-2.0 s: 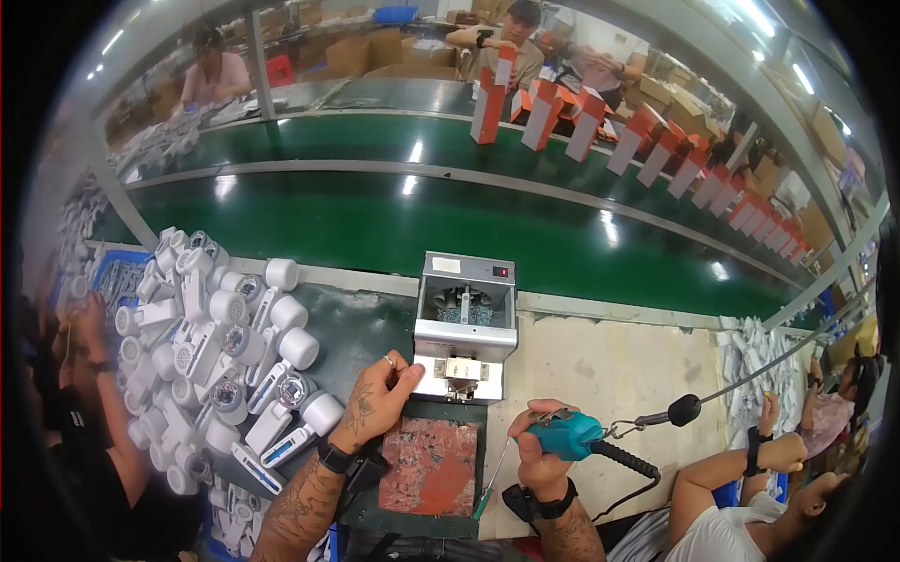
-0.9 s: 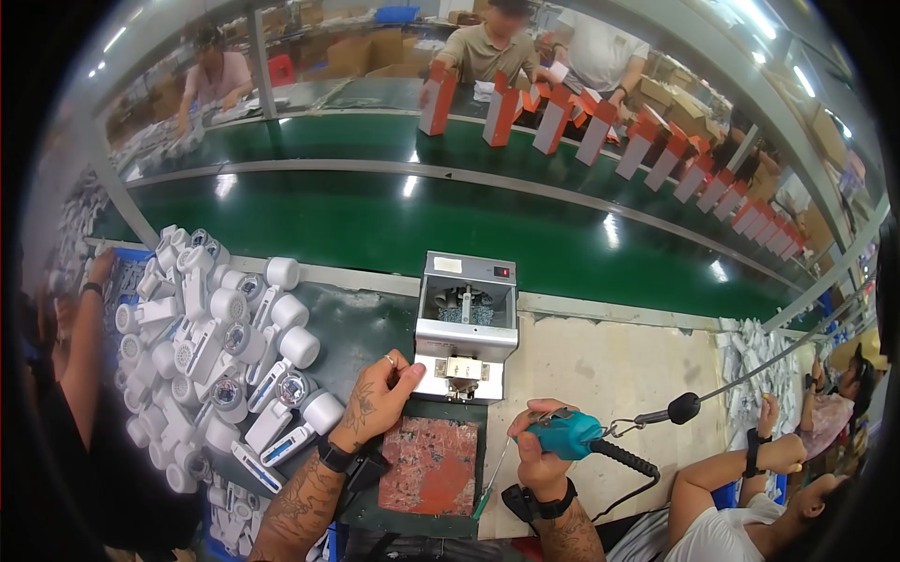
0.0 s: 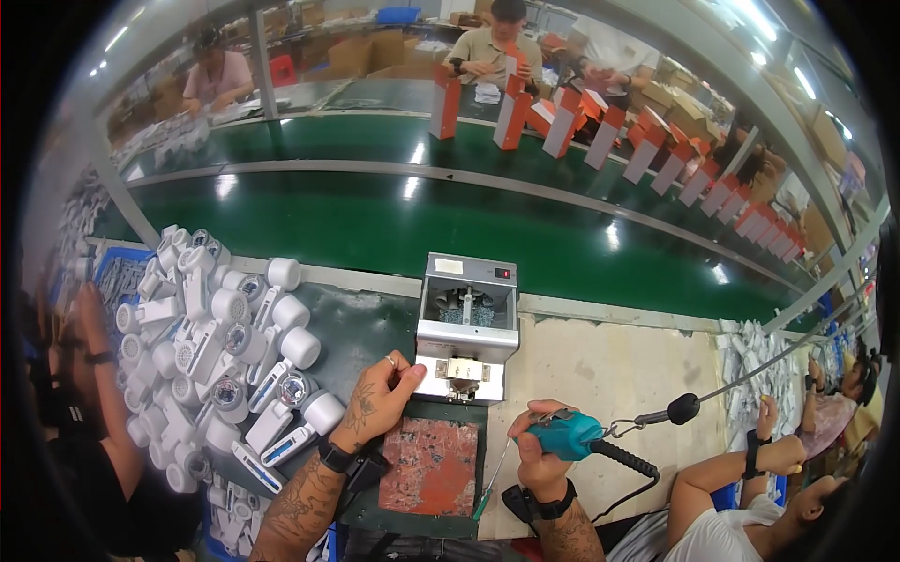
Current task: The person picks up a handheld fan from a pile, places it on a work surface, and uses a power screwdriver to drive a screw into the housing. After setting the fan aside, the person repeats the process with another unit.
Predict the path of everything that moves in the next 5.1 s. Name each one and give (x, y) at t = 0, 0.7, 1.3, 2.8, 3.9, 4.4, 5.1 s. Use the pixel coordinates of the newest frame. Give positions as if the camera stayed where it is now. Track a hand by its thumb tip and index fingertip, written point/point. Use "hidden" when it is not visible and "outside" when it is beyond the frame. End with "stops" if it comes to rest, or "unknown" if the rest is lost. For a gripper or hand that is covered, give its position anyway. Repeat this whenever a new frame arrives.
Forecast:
teal power screwdriver: (566, 434) (565, 433) (564, 428) (573, 391) (575, 391) (567, 396) (546, 413)

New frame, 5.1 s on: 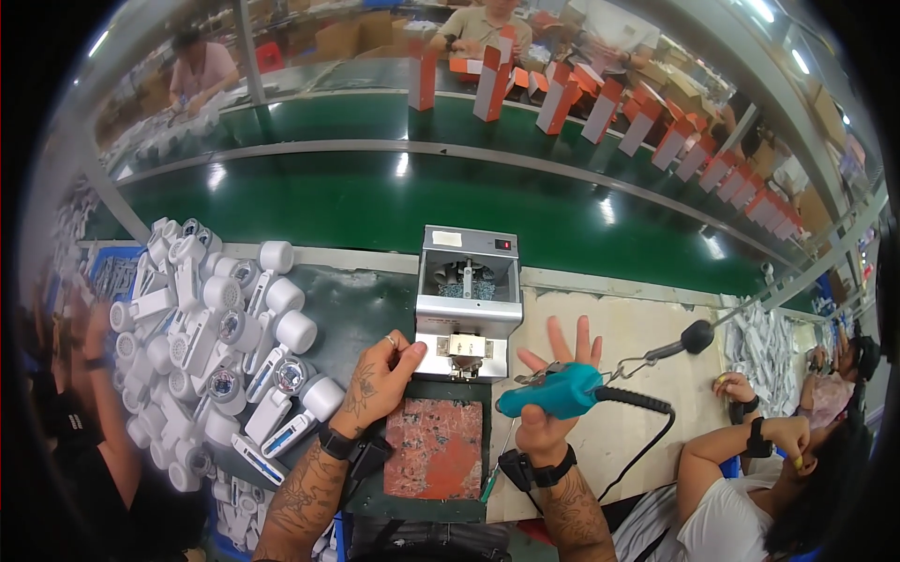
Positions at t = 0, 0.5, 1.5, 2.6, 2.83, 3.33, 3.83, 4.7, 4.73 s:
teal power screwdriver: (554, 392) (554, 403) (554, 391) (555, 405) (556, 397) (552, 402) (547, 405) (533, 389) (533, 388)
right hand: (534, 410)/(577, 330) (520, 422)/(537, 341) (516, 414)/(551, 329) (529, 423)/(531, 349) (528, 419)/(535, 348) (530, 425)/(520, 359) (526, 431)/(511, 364) (511, 412)/(532, 343) (508, 411)/(526, 344)

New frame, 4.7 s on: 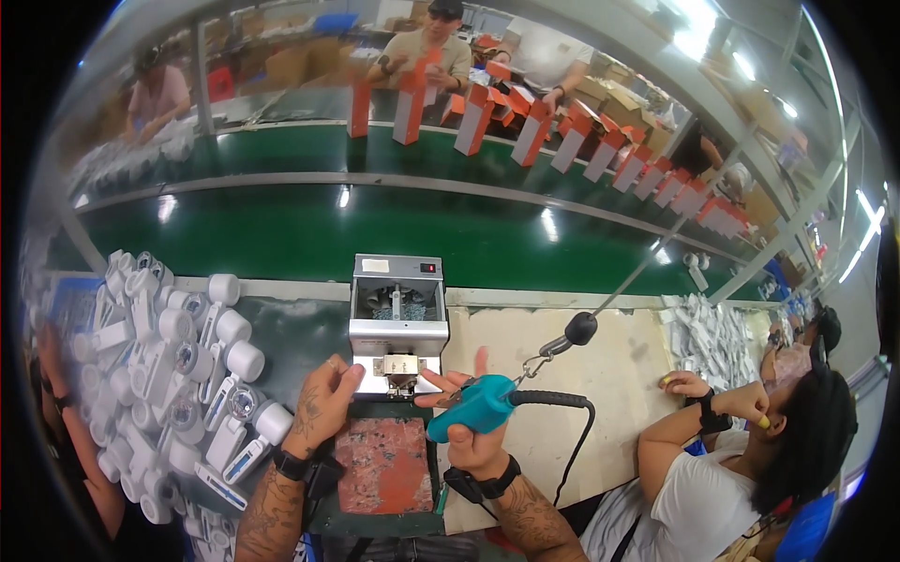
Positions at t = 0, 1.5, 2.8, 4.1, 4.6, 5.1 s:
teal power screwdriver: (477, 407) (490, 396) (494, 398) (481, 403) stops
right hand: (455, 431)/(466, 365) (454, 415)/(461, 366) (460, 412)/(476, 362) (438, 417)/(451, 370) stops

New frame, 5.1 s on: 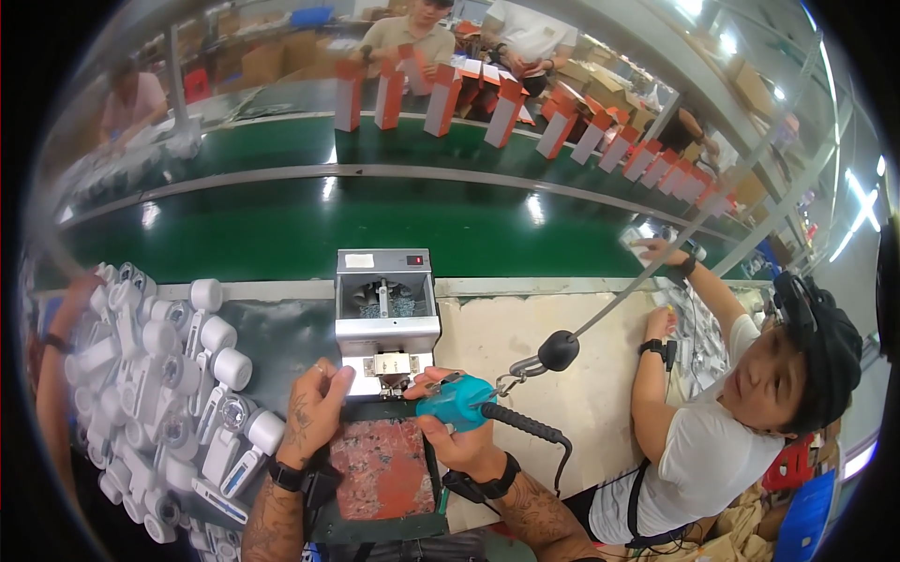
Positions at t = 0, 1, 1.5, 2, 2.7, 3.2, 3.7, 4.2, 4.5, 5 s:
teal power screwdriver: (458, 402) (466, 378) (469, 439) (469, 439) (469, 439) (469, 439) (487, 441) (584, 483) (559, 464) (517, 469)
white handheld fan: hidden (537, 362) (537, 362) (537, 362) (537, 362) (537, 362) (537, 362) (524, 346) (525, 398) (430, 449)
left hand: (345, 372)/(337, 391) (349, 366)/(336, 385) (347, 358)/(337, 381) (354, 349)/(348, 361) (357, 355)/(346, 372) (347, 365)/(338, 382) (418, 366)/(410, 371) (554, 385)/(541, 361) (497, 417)/(506, 390) (423, 468)/(417, 448)
right hand: (417, 419)/(429, 372) (434, 400)/(461, 350) outside outside unknown

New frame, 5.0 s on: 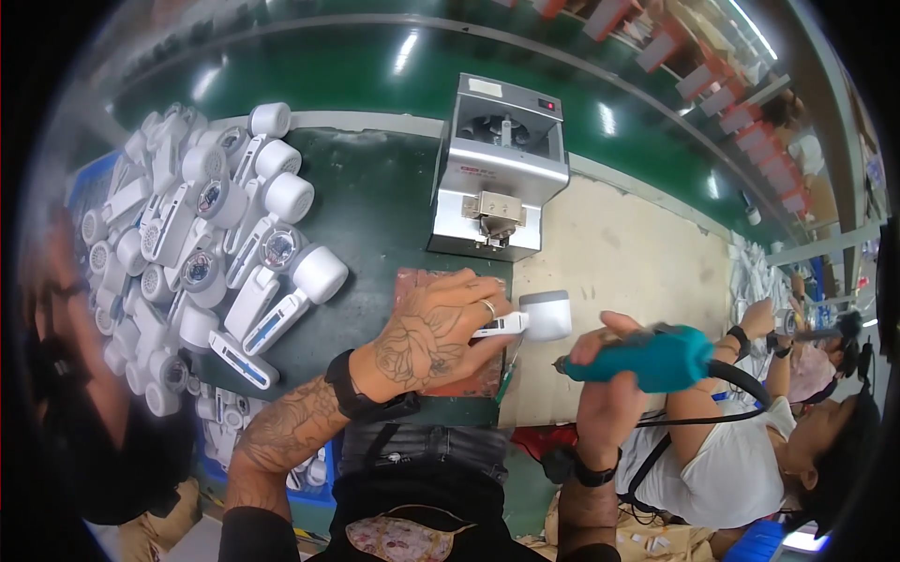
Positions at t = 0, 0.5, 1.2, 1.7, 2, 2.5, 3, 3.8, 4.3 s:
teal power screwdriver: (644, 360) (651, 305) (606, 192) (582, 208) (599, 259) (588, 267) (612, 222) (616, 319) (604, 313)
white handheld fan: (520, 320) (514, 343) (506, 323) (500, 320) (503, 320) (502, 323) (508, 320) (505, 316) (496, 316)
left hand: (508, 341)/(508, 315) (497, 358)/(500, 330) (492, 346)/(494, 306) (492, 338)/(491, 300) (494, 341)/(493, 302) (496, 343)/(492, 303) (495, 339)/(495, 299) (492, 326)/(500, 300) (490, 324)/(499, 299)
right hand: (625, 373)/(606, 317) (690, 349)/(615, 250) (618, 193)/(558, 160) (582, 214)/(536, 201) (612, 282)/(561, 243) (592, 282)/(560, 269) (608, 215)/(566, 194) (617, 344)/(575, 286) (596, 327)/(566, 303)

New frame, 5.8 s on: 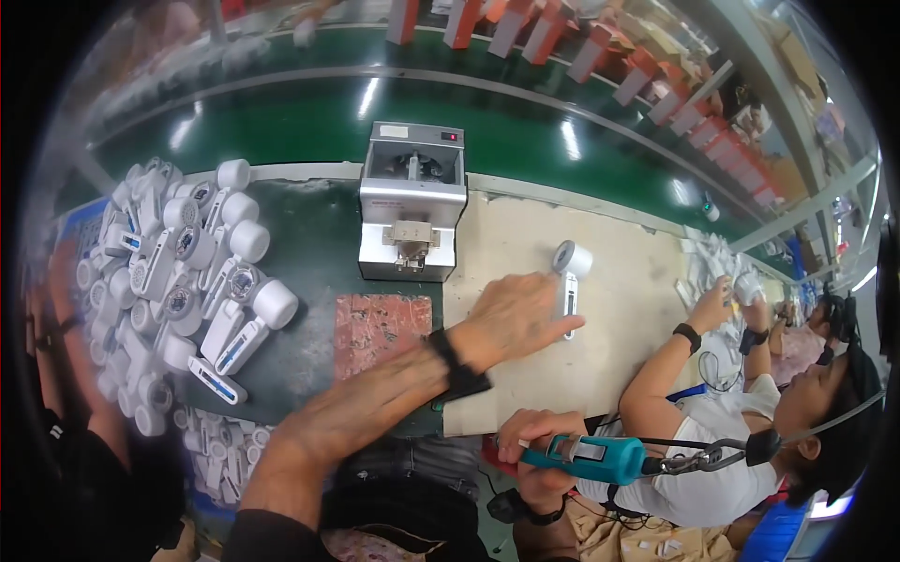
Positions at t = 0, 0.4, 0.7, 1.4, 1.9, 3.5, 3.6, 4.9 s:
teal power screwdriver: (584, 457) (587, 447) (580, 403) (470, 204) (444, 205) (455, 196) (454, 199) (499, 294)
white handheld fan: (570, 281) (563, 285) (482, 337) (417, 343) (410, 332) (408, 330) (408, 331) (400, 326)
left hand: (566, 324)/(543, 299) (555, 296)/(539, 282) (470, 354)/(468, 334) (421, 362)/(415, 334) (416, 353)/(416, 319) (412, 351)/(414, 321) (412, 350)/(415, 321) (403, 337)/(416, 307)
right hand: (554, 486)/(525, 426) (560, 479)/(534, 419) (557, 427)/(530, 381) (454, 206)/(437, 191) (418, 211)/(417, 212) (429, 186)/(423, 191) (427, 189)/(422, 194) (466, 309)/(460, 289)

